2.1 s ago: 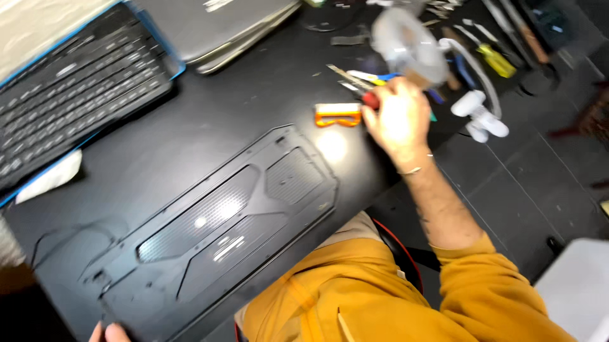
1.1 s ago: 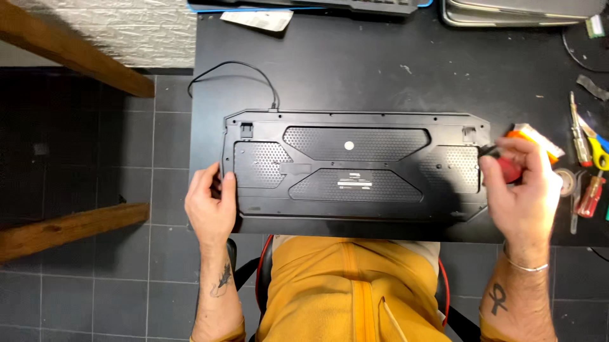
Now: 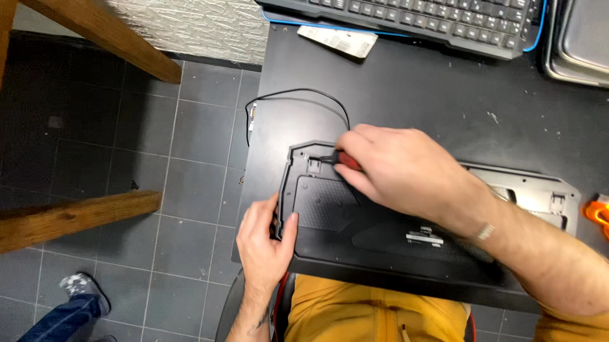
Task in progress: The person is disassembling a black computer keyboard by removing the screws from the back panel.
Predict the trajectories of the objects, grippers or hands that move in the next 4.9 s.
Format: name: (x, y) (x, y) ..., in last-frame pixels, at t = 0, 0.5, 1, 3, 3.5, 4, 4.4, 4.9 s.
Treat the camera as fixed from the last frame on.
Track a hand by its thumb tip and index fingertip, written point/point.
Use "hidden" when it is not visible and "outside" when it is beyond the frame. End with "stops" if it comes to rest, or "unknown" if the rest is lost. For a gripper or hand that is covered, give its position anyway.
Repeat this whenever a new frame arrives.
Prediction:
stubby red-handled screwdriver: (344, 160) (306, 151) hidden outside outside stops
slim blue-handled screwdriver: outside outside outside outside outside outside (531, 259) (321, 164)
right hand: (341, 170)/(353, 159) (308, 157)/(322, 149) (300, 139)/(302, 141) outside outside outside (519, 255)/(529, 242) (331, 161)/(337, 160)

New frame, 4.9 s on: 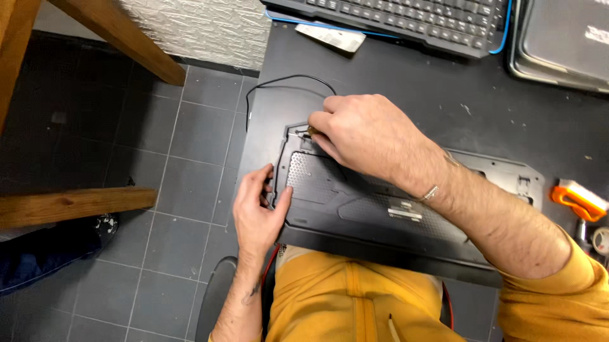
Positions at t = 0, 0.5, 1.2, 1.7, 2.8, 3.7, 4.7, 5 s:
slim blue-handled screwdriver: (310, 132) (301, 120) (348, 130) (493, 215) (478, 227) (388, 150) hidden hidden
left hand: (289, 189)/(270, 166) (287, 191)/(270, 168) (285, 189)/(272, 168) (404, 221)/(402, 181) (407, 212)/(401, 174) (313, 180)/(289, 123) (292, 170)/(280, 115) (293, 172)/(287, 143)
right hand: (320, 135)/(325, 134) (310, 124)/(315, 122) (352, 136)/(370, 136) (478, 218)/(485, 210) (463, 233)/(467, 226) (393, 159)/(389, 143) (303, 120)/(305, 132) (294, 122)/(298, 138)

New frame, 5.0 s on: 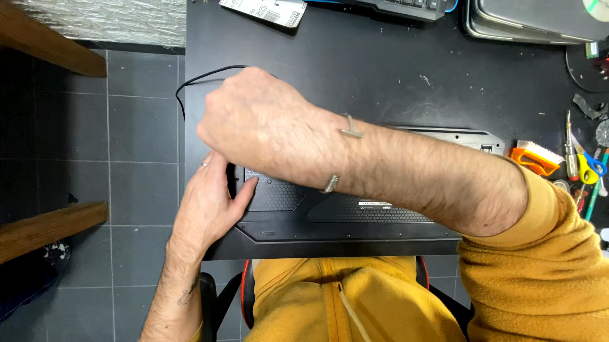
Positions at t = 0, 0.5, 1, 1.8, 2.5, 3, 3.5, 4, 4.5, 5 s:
left hand: (253, 182)/(240, 150) (268, 188)/(233, 154) stops
right hand: (243, 128)/(251, 146) (235, 130)/(246, 147) (241, 128)/(254, 144) (225, 126)/(227, 149) (213, 126)/(216, 142) (218, 117)/(222, 134) (231, 124)/(238, 140) (227, 120)/(235, 132) (236, 124)/(246, 133) (238, 125)/(245, 134)

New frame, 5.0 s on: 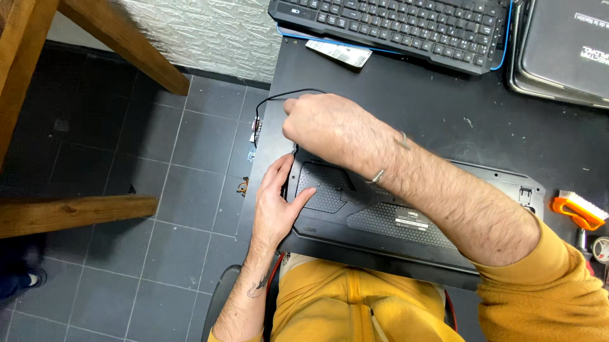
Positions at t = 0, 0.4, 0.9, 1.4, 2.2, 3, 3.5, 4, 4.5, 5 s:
slim blue-handled screwdriver: hidden (316, 132) (371, 129) (491, 223) (550, 275) (556, 282) (533, 251) (536, 261) (539, 258) (544, 262)
left hand: (314, 191)/(293, 156) (315, 190)/(293, 154) (338, 151)/(331, 130) (483, 126)/(488, 126) (555, 130)/(550, 133) (438, 131)/(455, 118) (380, 175)/(391, 159) (580, 150)/outside (556, 143)/(564, 144) (593, 129)/(600, 134)
right hand: (307, 128)/(310, 137) (331, 125)/(324, 132) (370, 138)/(367, 131) (491, 232)/(490, 226) (540, 270)/(554, 272) (546, 272)/(559, 276) (528, 253)/(536, 249) (543, 268)/(540, 258) (542, 264)/(541, 256) (547, 267)/(545, 258)

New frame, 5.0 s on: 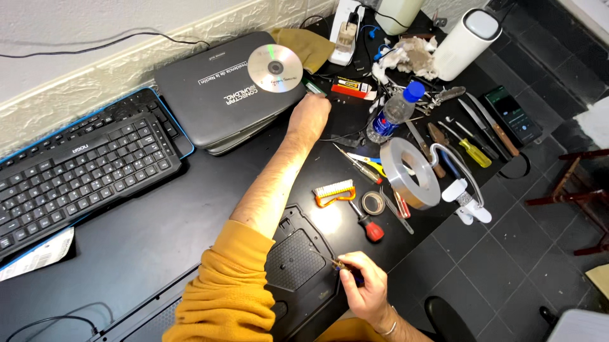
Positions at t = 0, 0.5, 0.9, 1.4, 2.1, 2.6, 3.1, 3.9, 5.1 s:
slim blue-handled screwdriver: (341, 265) (342, 265) (341, 266) (338, 264) (340, 262) (327, 262) (179, 304) outside hidden
left hand: (317, 114)/(324, 113) (300, 97)/(302, 101) (262, 155)/(262, 150) (270, 145)/(279, 145) (256, 144)/(261, 141) outside outside outside outside
right hand: (344, 270)/(341, 260) (345, 270)/(342, 260) (342, 270)/(340, 261) (340, 269)/(338, 259) (343, 267)/(341, 257) (322, 263)/(326, 262) (186, 309)/(180, 297) outside/(101, 332) (88, 338)/outside

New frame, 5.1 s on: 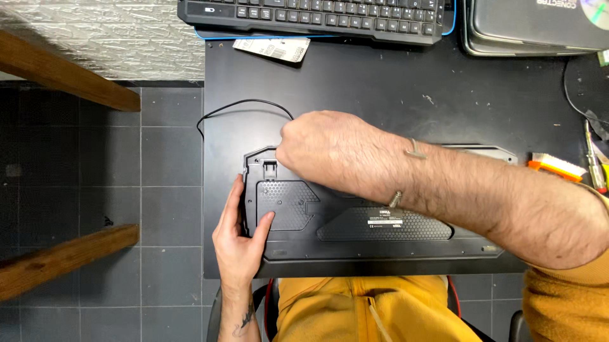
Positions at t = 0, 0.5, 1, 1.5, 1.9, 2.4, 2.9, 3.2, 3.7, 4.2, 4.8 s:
left hand: (270, 213)/(239, 181) (271, 216)/(240, 185) (269, 216)/(238, 187) (267, 216)/(236, 186) (268, 217)/(237, 186) (268, 218)/(240, 188) (298, 173)/(289, 141) (308, 159)/(299, 143) (309, 156)/(297, 141) (315, 162)/(296, 139) (303, 171)/(301, 135)
right hand: (318, 153)/(322, 172) (302, 142)/(316, 153) (290, 146)/(308, 155) (284, 144)/(298, 157) (282, 144)/(297, 158) (286, 142)/(302, 155) (297, 145)/(294, 150) (292, 168)/(296, 137) (295, 159)/(296, 144) (298, 156)/(298, 146) (334, 139)/(335, 135)

